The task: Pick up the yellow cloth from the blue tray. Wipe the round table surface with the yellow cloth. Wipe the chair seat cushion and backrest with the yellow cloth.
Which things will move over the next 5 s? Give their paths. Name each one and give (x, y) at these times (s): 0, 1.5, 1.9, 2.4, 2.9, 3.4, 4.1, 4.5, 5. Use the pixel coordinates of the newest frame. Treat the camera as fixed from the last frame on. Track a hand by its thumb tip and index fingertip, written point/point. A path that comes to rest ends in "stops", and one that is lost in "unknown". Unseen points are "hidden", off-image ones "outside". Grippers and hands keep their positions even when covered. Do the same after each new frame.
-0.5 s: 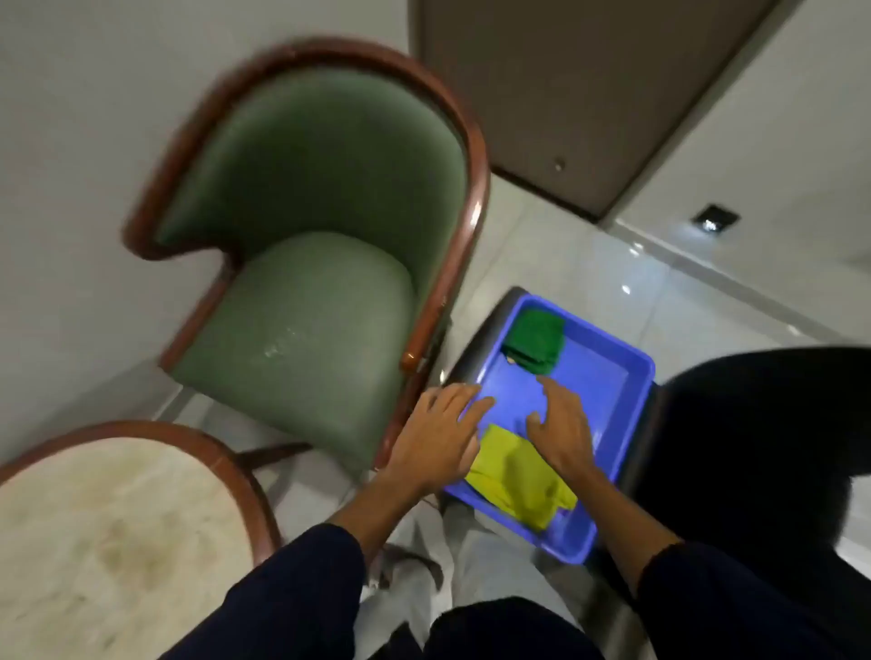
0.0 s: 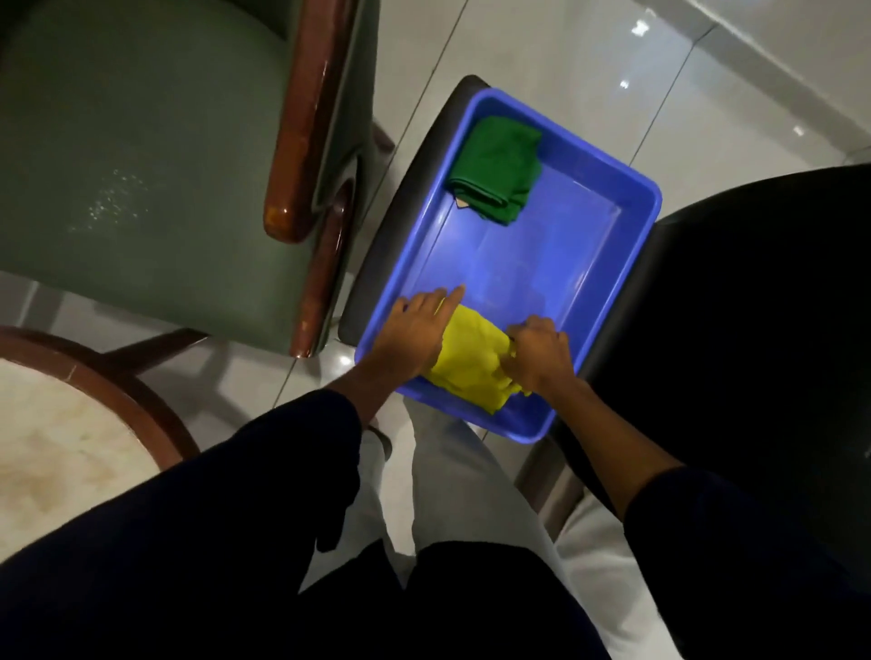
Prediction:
yellow cloth: (472, 358) outside outside outside outside (106, 218) (55, 176) (222, 231) outside
left hand: (435, 331)/(455, 284) outside outside outside outside (21, 270)/(15, 237) (35, 285)/(5, 241) (25, 281)/outside (3, 356)/outside
right hand: (505, 359)/(510, 342) outside/(1, 335) outside (7, 393)/outside (6, 374)/outside (141, 210)/(130, 156) (57, 195)/(49, 152) (222, 252)/(230, 215) outside

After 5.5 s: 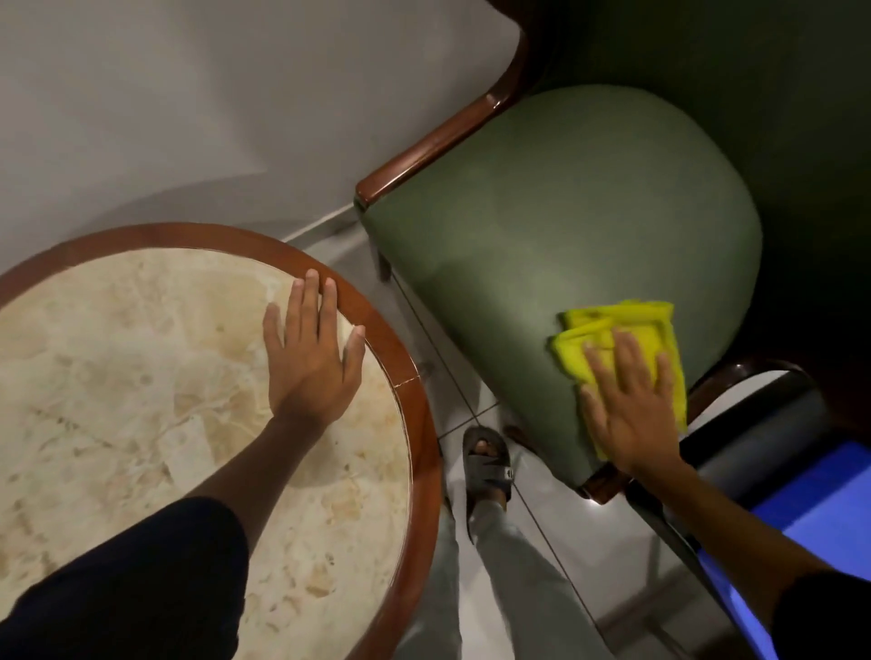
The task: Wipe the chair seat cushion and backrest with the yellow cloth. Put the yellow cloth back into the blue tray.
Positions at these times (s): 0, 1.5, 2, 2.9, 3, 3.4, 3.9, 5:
yellow cloth: (622, 372) outside outside outside outside outside outside outside
left hand: (355, 327)/(321, 283) outside outside outside outside outside unknown
right hand: (586, 387)/(588, 342) outside outside outside outside outside unknown

